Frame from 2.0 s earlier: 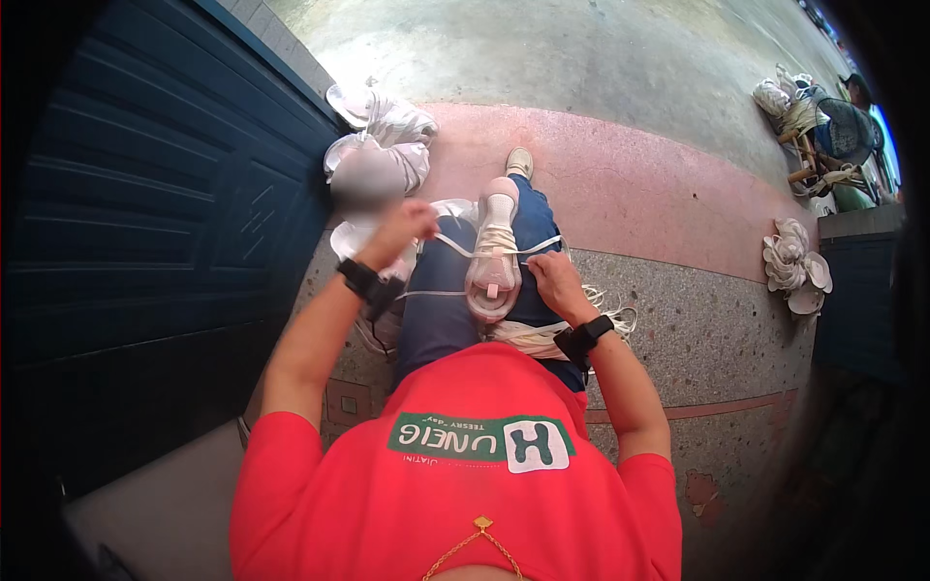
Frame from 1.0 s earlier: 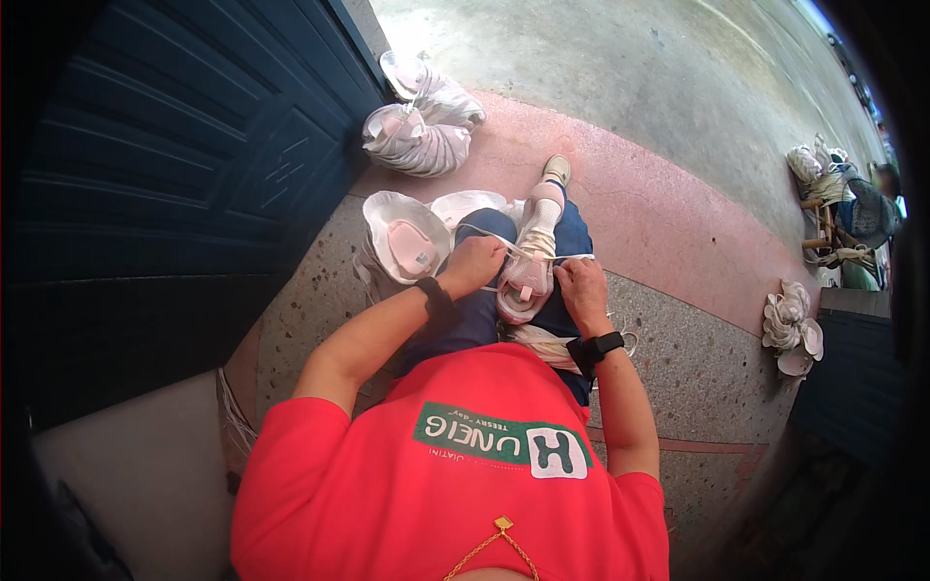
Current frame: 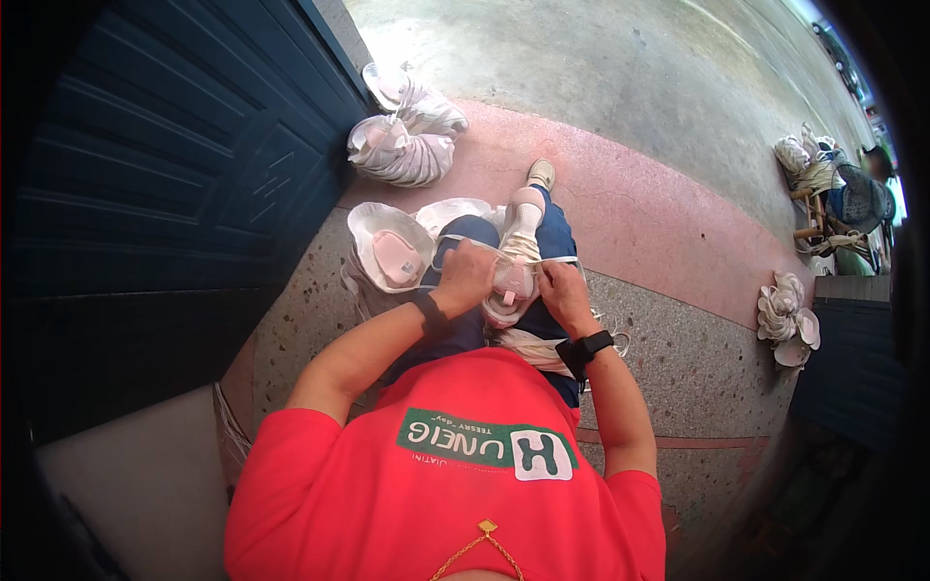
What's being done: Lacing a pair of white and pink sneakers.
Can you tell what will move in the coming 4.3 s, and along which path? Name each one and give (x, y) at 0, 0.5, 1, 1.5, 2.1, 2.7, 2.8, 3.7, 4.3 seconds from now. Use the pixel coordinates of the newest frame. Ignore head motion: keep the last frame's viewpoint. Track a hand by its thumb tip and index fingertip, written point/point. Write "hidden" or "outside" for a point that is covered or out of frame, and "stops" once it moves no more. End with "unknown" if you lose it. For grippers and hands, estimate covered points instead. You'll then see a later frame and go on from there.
white shoelace: (519, 251) (523, 251) (520, 256) (517, 248) (537, 256) (523, 255) stops
left hand: (495, 272)/(492, 267) (498, 257)/(508, 247) (489, 256)/(491, 249) (488, 248)/(492, 238) (502, 278)/(511, 271) (394, 150)/(407, 151) (410, 179)/(420, 176) (474, 274)/(473, 281) (482, 265)/(480, 267)
right hand: (539, 275)/(542, 275) (549, 270)/(548, 269) (605, 246)/(598, 249) (497, 270)/(505, 271) (712, 244)/(699, 270) (675, 260)/(668, 273) (622, 272)/(615, 282) (546, 289)/(545, 286) (548, 287)/(549, 289)

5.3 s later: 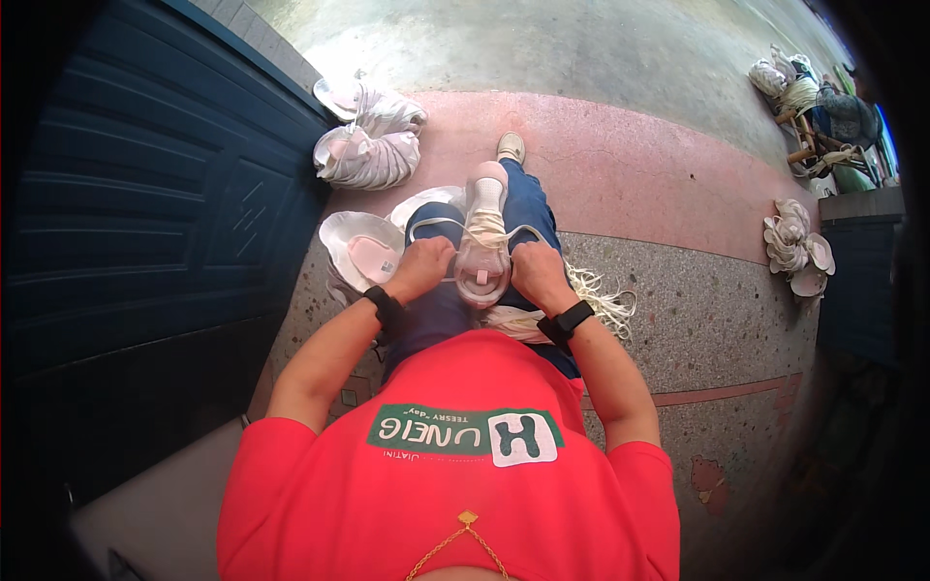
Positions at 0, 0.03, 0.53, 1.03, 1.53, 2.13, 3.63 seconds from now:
white and pink sneaker upper: (484, 240) (485, 238) (485, 239) (484, 236) (486, 237) (478, 247) (345, 216)
left hand: (451, 248)/(447, 253) (450, 248)/(448, 253) (451, 246)/(450, 250) (460, 256)/(449, 256) (461, 263)/(459, 261) (485, 193)/(483, 196) (379, 233)/(385, 228)
right hand: (520, 260)/(524, 264) (520, 260)/(524, 264) (516, 259)/(519, 264) (509, 261)/(518, 261) (512, 260)/(513, 261) (504, 191)/(508, 183) (416, 214)/(416, 219)

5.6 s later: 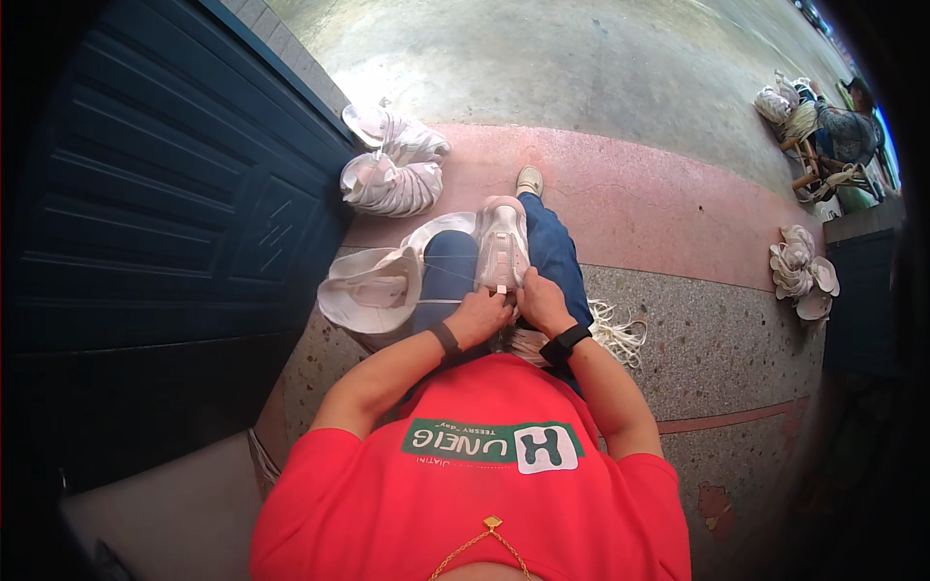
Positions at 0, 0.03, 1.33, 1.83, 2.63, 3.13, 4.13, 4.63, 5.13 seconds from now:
white and pink sneaker upper: (372, 289) (372, 289) (382, 225) (405, 219) (374, 248) stops
white shoelace: hidden hidden hidden hidden hidden hidden (524, 310) (515, 234) (513, 233)
left hand: (501, 318)/(502, 311) (500, 319)/(501, 312) (352, 204)/(345, 205) (383, 197)/(374, 199) (451, 263)/(450, 253) (513, 293)/(511, 286) (499, 243)/(494, 238) (510, 238)/(497, 230) (509, 237)/(494, 229)
right hand: (517, 291)/(530, 284) (518, 291)/(530, 284) (511, 247)/(503, 240) (518, 198)/(516, 199) (533, 212)/(529, 209) (569, 323)/(564, 317) (537, 312)/(533, 309) (525, 236)/(523, 237) (522, 233)/(523, 236)

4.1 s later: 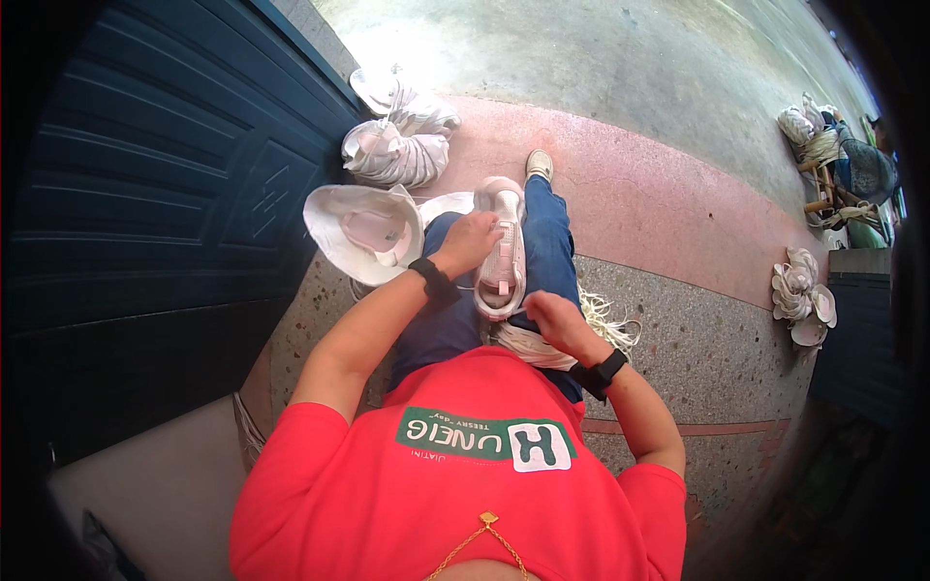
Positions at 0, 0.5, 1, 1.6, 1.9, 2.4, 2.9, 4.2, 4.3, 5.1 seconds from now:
white shoelace: (517, 308) (518, 225) (516, 224) (513, 223) (511, 221) (507, 217) (498, 223) (525, 228) (527, 228) (442, 226)
left hand: (500, 234)/(494, 227) (511, 230)/(499, 218) (511, 228)/(496, 218) (511, 228)/(496, 218) (509, 230)/(496, 217) (502, 230)/(497, 210) (446, 213)/(453, 205) (510, 230)/(508, 234) (519, 231)/(516, 235) (510, 227)/(511, 227)
right hand: (531, 311)/(528, 307) (529, 229)/(526, 229) (525, 226)/(526, 229) (522, 228)/(524, 229) (522, 228)/(520, 226) (521, 220)/(519, 209) (531, 250)/(537, 230) (560, 263)/(556, 255) (537, 259)/(534, 255) (524, 232)/(524, 232)

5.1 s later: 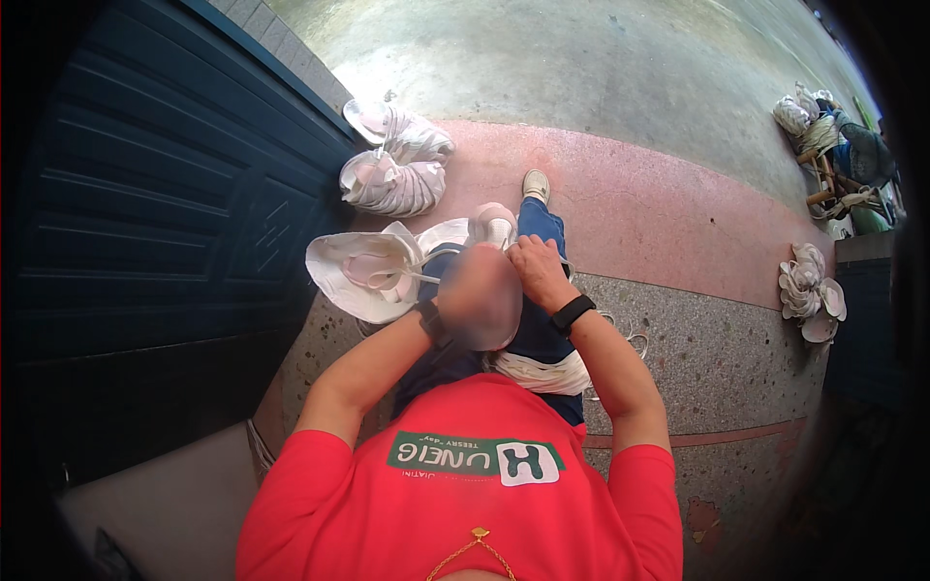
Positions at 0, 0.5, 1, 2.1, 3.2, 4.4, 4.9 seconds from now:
white shoelace: (436, 259) (489, 255) (499, 254) (511, 250) (493, 260) (505, 277) (551, 263)
left hand: (503, 256)/(504, 256) (468, 266)/(467, 274) (478, 257)/(476, 259) (482, 272)/(477, 262) (532, 313)/(535, 306) (473, 227)/(481, 216) (513, 259)/(525, 244)
right hand: (517, 260)/(517, 259) (509, 272)/(520, 267) (518, 270)/(518, 263) (489, 273)/(497, 273) (535, 261)/(525, 259) unknown

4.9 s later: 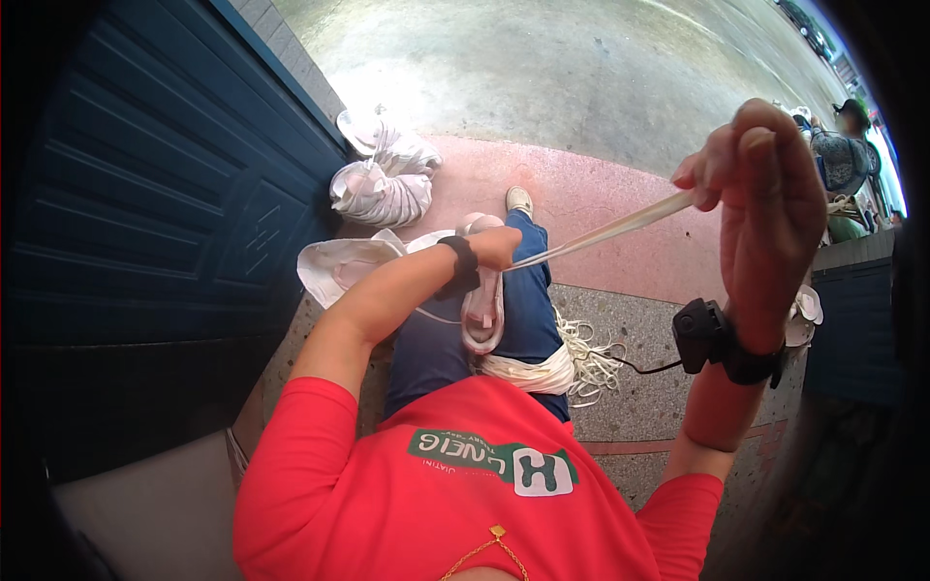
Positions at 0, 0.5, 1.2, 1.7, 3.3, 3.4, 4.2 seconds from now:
white shoelace: (545, 256) (552, 270) (547, 254) (544, 222) (561, 246) (564, 246) (524, 238)
left hand: (502, 262)/(513, 249) (508, 262)/(520, 251) (513, 266)/(527, 246) (517, 254)/(525, 239) (505, 256)/(516, 253) (508, 255)/(518, 252) (474, 250)/(475, 248)
right hand: (763, 151)/(712, 99) (708, 142)/(657, 112) (672, 119)/(621, 99) (760, 29)/outside unknown

